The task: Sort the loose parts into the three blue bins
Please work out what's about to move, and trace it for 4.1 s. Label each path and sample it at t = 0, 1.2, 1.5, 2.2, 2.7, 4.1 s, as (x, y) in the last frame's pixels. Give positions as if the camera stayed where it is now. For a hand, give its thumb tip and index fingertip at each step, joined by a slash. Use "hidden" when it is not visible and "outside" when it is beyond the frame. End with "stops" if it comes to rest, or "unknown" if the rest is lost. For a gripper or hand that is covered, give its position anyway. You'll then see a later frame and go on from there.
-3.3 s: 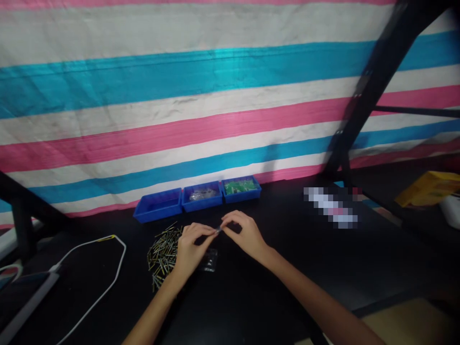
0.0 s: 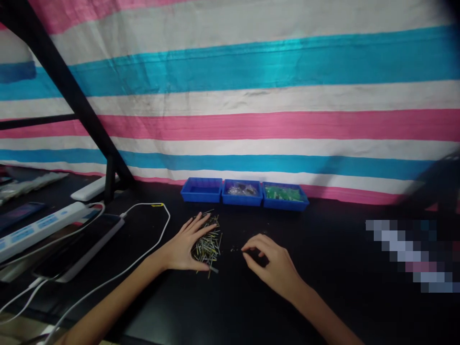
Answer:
pile of metal nails: (207, 243) (237, 232) (239, 233) (243, 232) (238, 229) (238, 229)
left hand: (207, 270)/(217, 224) (230, 219)/(223, 205) (233, 220)/(229, 204) (241, 227)/(244, 215) (259, 244)/(259, 242) (216, 195)/(214, 194)
right hand: (250, 254)/(243, 253) (252, 249)/(253, 224) (248, 251)/(250, 224) (256, 235)/(256, 226) (259, 234)/(260, 220) (258, 232)/(255, 225)

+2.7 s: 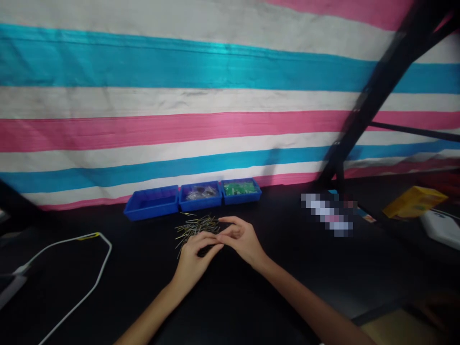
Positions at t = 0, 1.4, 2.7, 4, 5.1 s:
left hand: (221, 246)/(222, 244) (169, 207)/(168, 206) (202, 256)/(206, 236) (207, 250)/(208, 246) (203, 247)/(205, 246)
right hand: (219, 237)/(219, 221) (219, 234)/(216, 228) (222, 238)/(223, 237) (214, 241)/(212, 236) (213, 244)/(210, 242)

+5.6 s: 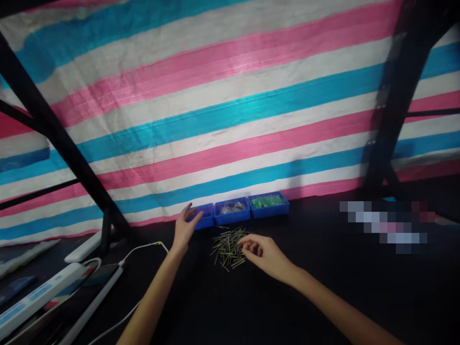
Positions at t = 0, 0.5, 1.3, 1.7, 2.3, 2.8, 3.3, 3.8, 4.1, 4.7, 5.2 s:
left hand: (204, 212)/(197, 204) (241, 271)/(233, 254) (224, 236)/(224, 227) (226, 237)/(227, 227) (222, 263)/(221, 229) (234, 265)/(231, 234) (241, 252)/(244, 245) (241, 253)/(242, 249) (237, 249)/(239, 247) (232, 247)/(234, 244) (236, 249)/(235, 247)
right hand: (246, 251)/(239, 246) (248, 263)/(247, 242) (249, 250)/(247, 245) (249, 251)/(247, 245) (250, 252)/(249, 246) (248, 248)/(246, 247) (244, 243)/(244, 242) (240, 249)/(238, 248) (240, 246)/(237, 238) (238, 251)/(234, 239) (239, 252)/(238, 257)

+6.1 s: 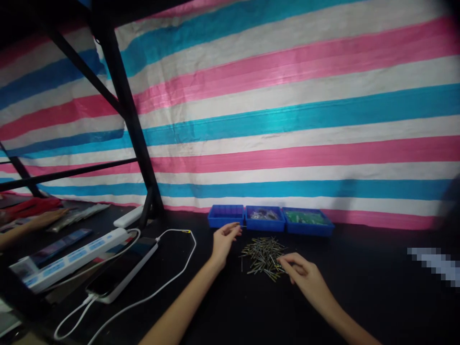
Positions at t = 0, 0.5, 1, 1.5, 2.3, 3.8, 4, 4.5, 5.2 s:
left hand: (241, 227)/(240, 225) (216, 216)/(216, 213) (229, 219)/(230, 215) (254, 240)/(252, 241) (263, 255)/(263, 255) stops
right hand: (281, 261)/(278, 265) (273, 279)/(270, 284) (274, 280)/(272, 283) (274, 279)/(272, 278) (275, 280)/(273, 279) (300, 243)/(288, 245) (299, 245)/(288, 246) (298, 247)/(295, 248) (301, 241)/(292, 242)

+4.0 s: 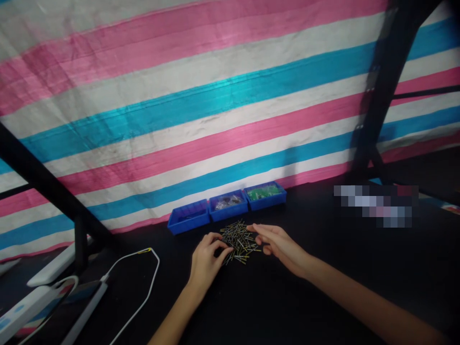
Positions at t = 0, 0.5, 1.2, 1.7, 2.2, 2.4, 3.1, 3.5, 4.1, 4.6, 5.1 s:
left hand: (230, 248)/(229, 249) (228, 246)/(231, 246) (229, 247)/(230, 248) (228, 246)/(231, 246) (232, 250)/(231, 250) (233, 250)/(232, 250) (241, 262)/(235, 251) (238, 259)/(240, 254) (239, 259)/(237, 255) (238, 256)/(238, 252) (244, 255)/(244, 248)
right hand: (254, 227)/(247, 230) (255, 229)/(254, 229) (256, 222)/(251, 224) (256, 224)/(254, 226) (256, 222)/(251, 224) (253, 225)/(249, 228) (247, 264)/(244, 247) (251, 253)/(246, 243) (252, 247)/(250, 246) (253, 241)/(250, 237) (247, 242)/(245, 238)

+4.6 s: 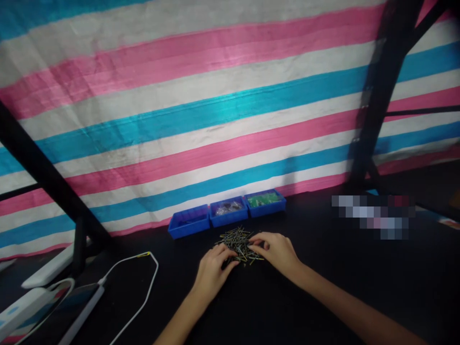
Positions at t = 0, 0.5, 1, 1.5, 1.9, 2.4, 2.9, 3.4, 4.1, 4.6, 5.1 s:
thin metal nail: hidden hidden hidden hidden (240, 256) (240, 258) (240, 258) (242, 261) (185, 223) hidden hidden
left hand: (237, 262)/(238, 258) (244, 261)/(244, 254) (239, 257)/(241, 256) (239, 265)/(240, 265) (241, 261)/(241, 258) (239, 255)/(240, 253) (239, 254)/(240, 253) (244, 268)/(242, 263) (184, 224)/(183, 220) (208, 232)/(202, 221) (223, 272)/(207, 269)
right hand: (252, 247)/(250, 243) (247, 247)/(245, 244) (243, 254)/(238, 247) (240, 269)/(240, 262) (244, 255)/(243, 254) (242, 262)/(242, 262) (242, 261)/(242, 264) (242, 257)/(243, 257) (244, 254)/(241, 256) (249, 251)/(245, 255) (252, 268)/(250, 240)

